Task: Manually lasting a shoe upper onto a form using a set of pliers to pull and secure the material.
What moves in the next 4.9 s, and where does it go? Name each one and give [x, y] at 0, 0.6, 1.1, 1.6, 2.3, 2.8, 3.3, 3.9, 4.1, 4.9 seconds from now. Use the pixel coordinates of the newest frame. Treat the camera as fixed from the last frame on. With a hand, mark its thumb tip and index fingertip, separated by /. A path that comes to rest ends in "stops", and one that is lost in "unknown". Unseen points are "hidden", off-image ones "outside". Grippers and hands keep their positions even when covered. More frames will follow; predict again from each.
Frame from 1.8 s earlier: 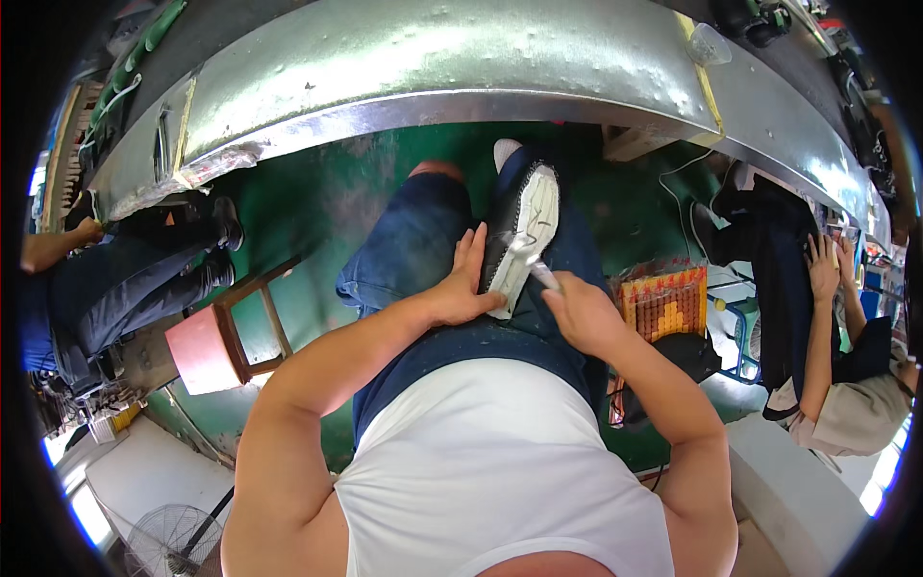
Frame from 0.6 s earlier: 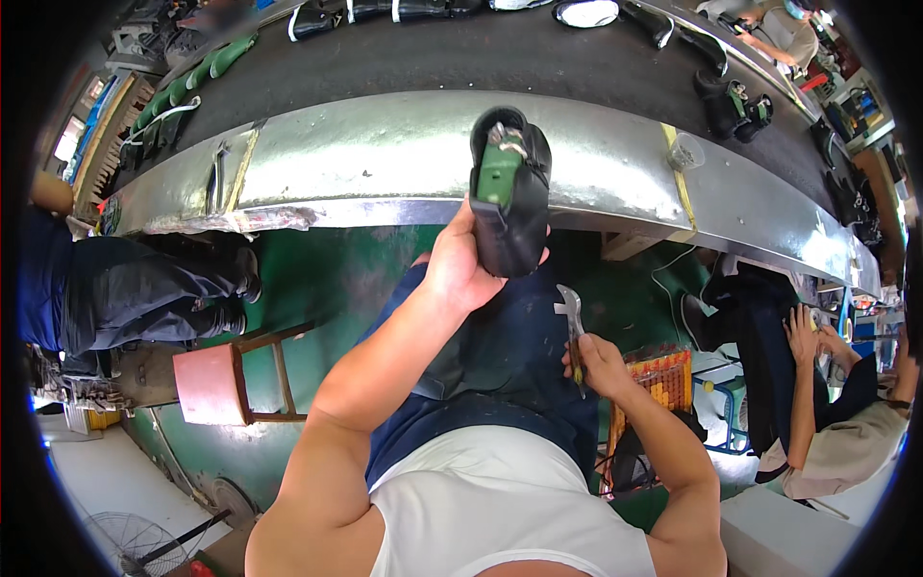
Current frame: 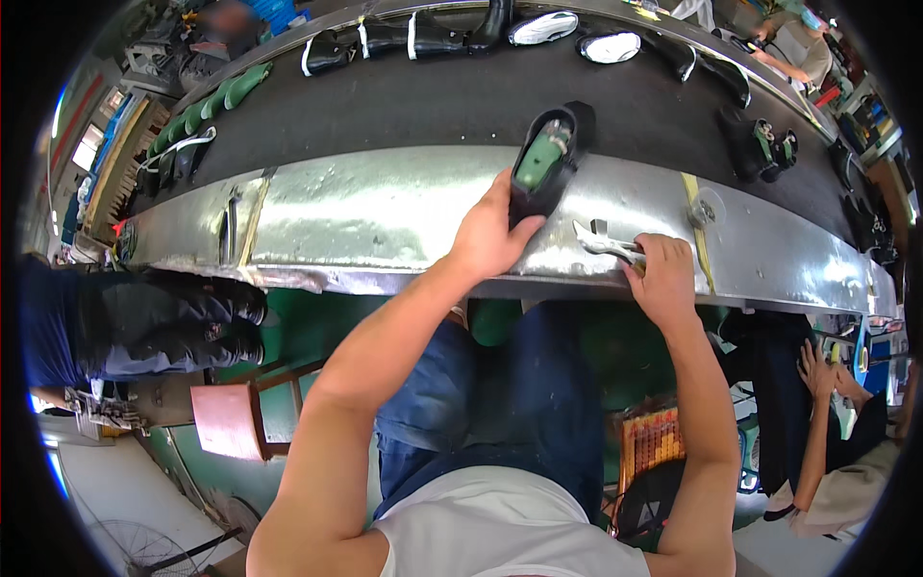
metal lasting pliers: [609, 245] [611, 243] [604, 259] [602, 246] [600, 248] [603, 226] [602, 232] [583, 353] [578, 349] [551, 339]
black ankle boot on a green last: [548, 162] [616, 108] stops
black ankle boot with white insole marked 2: [493, 25] [493, 25] [493, 17] [452, 134] [436, 171] [436, 171] [446, 165] [513, 398] [514, 402] [501, 387]
black ankle boot with white insole: [437, 36] [437, 36] [437, 36] [437, 36] [449, 49] [319, 159] [285, 213] stops
left hand: [539, 221]/[514, 170] [503, 83]/[498, 68] [487, 54]/[476, 37] [385, 189]/[391, 162] [435, 42]/[425, 54] [272, 146]/[287, 163] [438, 179]/[398, 143] [498, 421]/[485, 369] [529, 405]/[509, 353] [514, 372]/[510, 322]
right hand: [626, 265]/[640, 241] [629, 260]/[643, 233] [630, 271]/[640, 242] [621, 266]/[635, 236] [620, 267]/[635, 236] [617, 245]/[634, 225] [613, 255]/[632, 235] [569, 352]/[554, 366] [540, 380]/[561, 357] [545, 387]/[544, 358]

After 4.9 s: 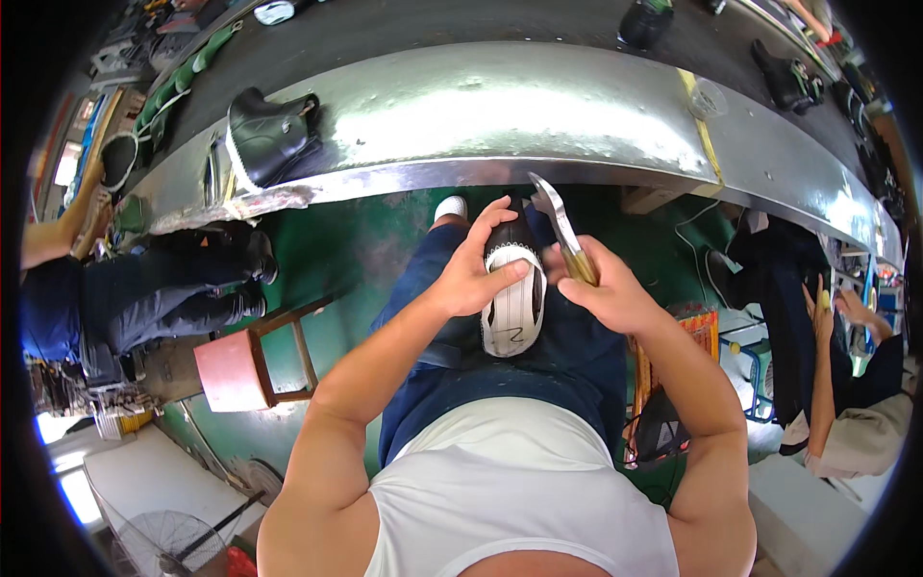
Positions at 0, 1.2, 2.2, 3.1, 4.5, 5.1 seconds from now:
metal lasting pliers: [562, 231] [549, 268] [539, 316] [538, 302] [544, 274] [542, 287]
left hand: [526, 270]/[517, 217] [511, 238]/[510, 219] [505, 330]/[483, 278] [490, 279]/[488, 263] [509, 313]/[485, 279] [515, 318]/[488, 277]
right hand: [560, 282]/[557, 253] [565, 304]/[571, 302] [577, 336]/[564, 297] [569, 321]/[568, 305] [560, 294]/[568, 304] [554, 300]/[567, 304]

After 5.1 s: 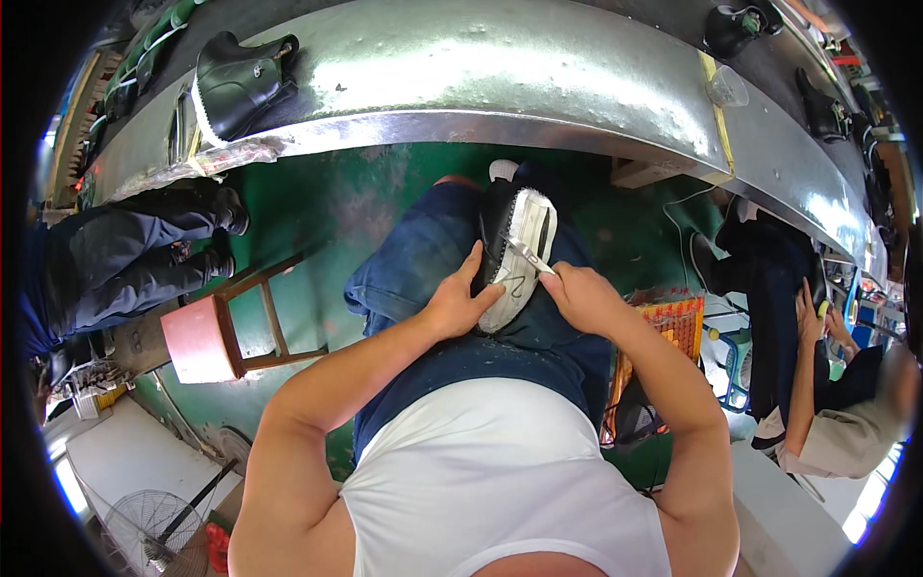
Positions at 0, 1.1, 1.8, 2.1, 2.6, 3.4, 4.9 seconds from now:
metal lasting pliers: [531, 258] [598, 262] [593, 269] [559, 283] [551, 266] [540, 260] [549, 251]
black ankle boot with white insole marked 2: [515, 257] [513, 247] [527, 239] [520, 244] [527, 245] [517, 243] [516, 241]
left hand: [500, 289]/[472, 242] [472, 286]/[496, 219] [529, 242]/[509, 193] [500, 263]/[487, 225] [511, 270]/[504, 256] [507, 242]/[487, 207] [502, 245]/[507, 207]
right hand: [544, 273]/[556, 278] [580, 298]/[578, 291] [585, 311]/[580, 298] [575, 326]/[570, 299] [577, 310]/[579, 299] [554, 295]/[562, 296] [558, 273]/[551, 289]

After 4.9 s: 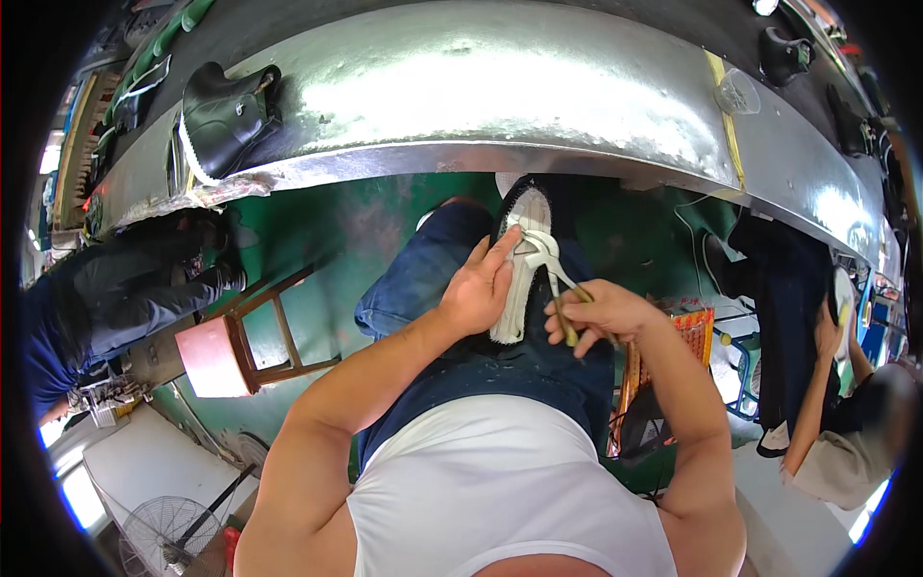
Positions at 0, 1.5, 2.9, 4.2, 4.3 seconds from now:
metal lasting pliers: [552, 274] [569, 278] [563, 265] stops
black ankle boot with white insole marked 2: [521, 260] [516, 261] outside stops
black ankle boot with white insole: [228, 118] [228, 118] [224, 124] [312, 137] [312, 146]
left hand: [505, 267]/[510, 228] [529, 247]/[508, 218] [207, 76]/[178, 94] [357, 193]/[271, 144] [342, 180]/[287, 152]
right hand: [561, 297]/[555, 313] [573, 300]/[564, 308] [570, 279]/[553, 293] [582, 271]/[565, 285] [578, 273]/[563, 287]

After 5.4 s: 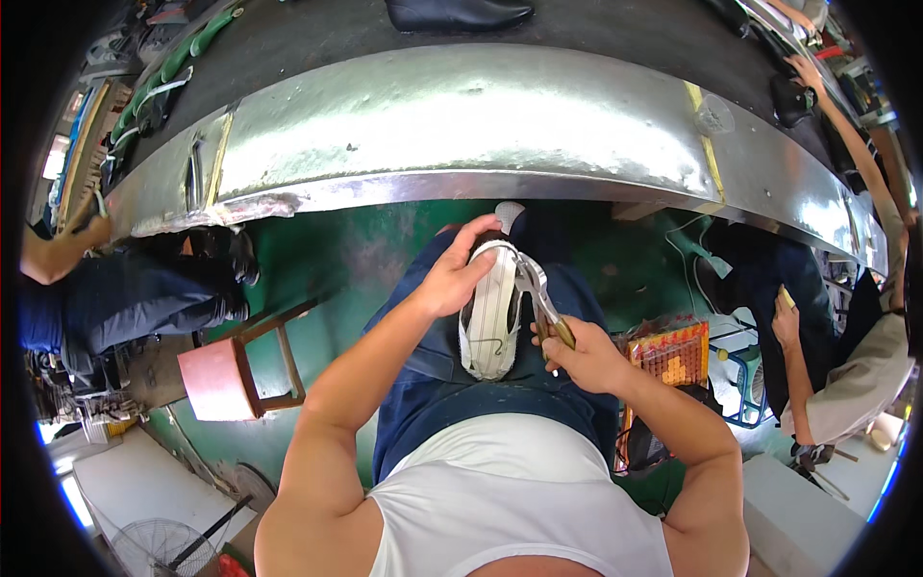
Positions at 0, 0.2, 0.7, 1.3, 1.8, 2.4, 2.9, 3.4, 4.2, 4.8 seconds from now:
metal lasting pliers: [541, 299] [525, 311] [523, 292] [559, 265] [542, 327] [537, 322] [523, 325] [538, 299] [531, 278] [542, 317]
black ankle boot with white insole: [490, 307] [486, 311] [488, 310] [507, 309] [509, 306] [527, 303] [516, 306] [516, 300] [516, 304] [483, 294]
left hand: [494, 255]/[496, 217] [480, 279]/[478, 230] [479, 263]/[484, 235] [516, 257]/[517, 236] [480, 318]/[501, 289] [512, 340]/[487, 285] [471, 291]/[487, 286] [487, 291]/[482, 272] [512, 337]/[501, 288] [448, 323]/[441, 276]
right hand: [544, 343]/[535, 330] [533, 360]/[522, 344] [518, 323]/[520, 321] [561, 294]/[550, 297] [563, 358]/[563, 343] [569, 344]/[562, 311] [537, 352]/[546, 343] [558, 323]/[562, 305] [546, 300]/[561, 306] [549, 353]/[549, 344]

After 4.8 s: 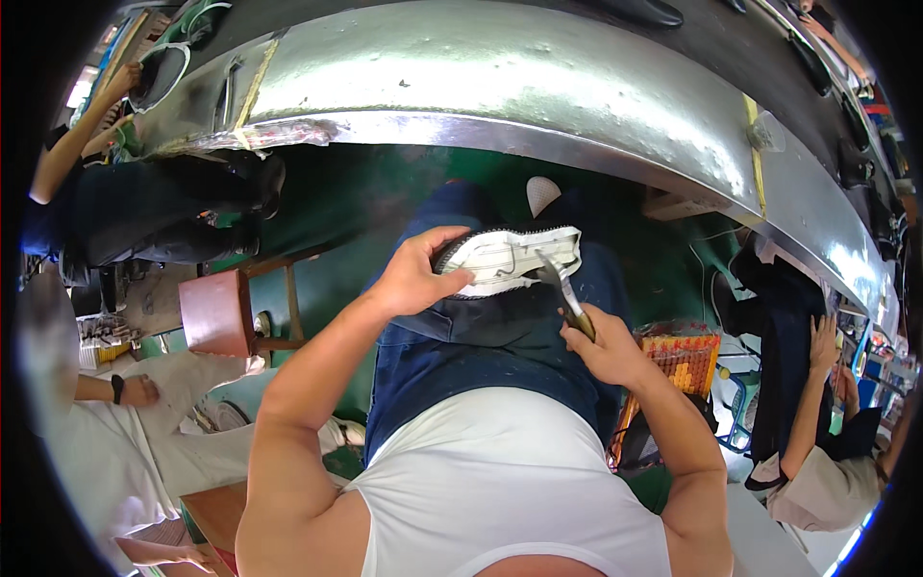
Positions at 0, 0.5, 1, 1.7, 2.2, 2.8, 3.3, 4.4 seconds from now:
metal lasting pliers: [565, 293] [526, 269] [519, 251] [519, 270] [515, 285] [510, 267] [490, 267] [629, 261]
black ankle boot with white insole: [508, 260] [508, 245] [510, 237] [511, 246] [509, 255] [507, 255] [508, 254] [532, 250]
left hand: [469, 281]/[469, 233] [471, 248]/[474, 212] [474, 196]/[480, 206] [483, 226]/[479, 212] [479, 245]/[473, 241] [473, 255]/[471, 239] [471, 268]/[475, 241] [562, 198]/[559, 159]
right hand: [567, 331]/[567, 322] [529, 306]/[523, 302] [524, 283]/[532, 276] [515, 307]/[519, 299] [537, 318]/[543, 305] [513, 287]/[529, 284] [502, 294]/[517, 279] [614, 295]/[610, 279]

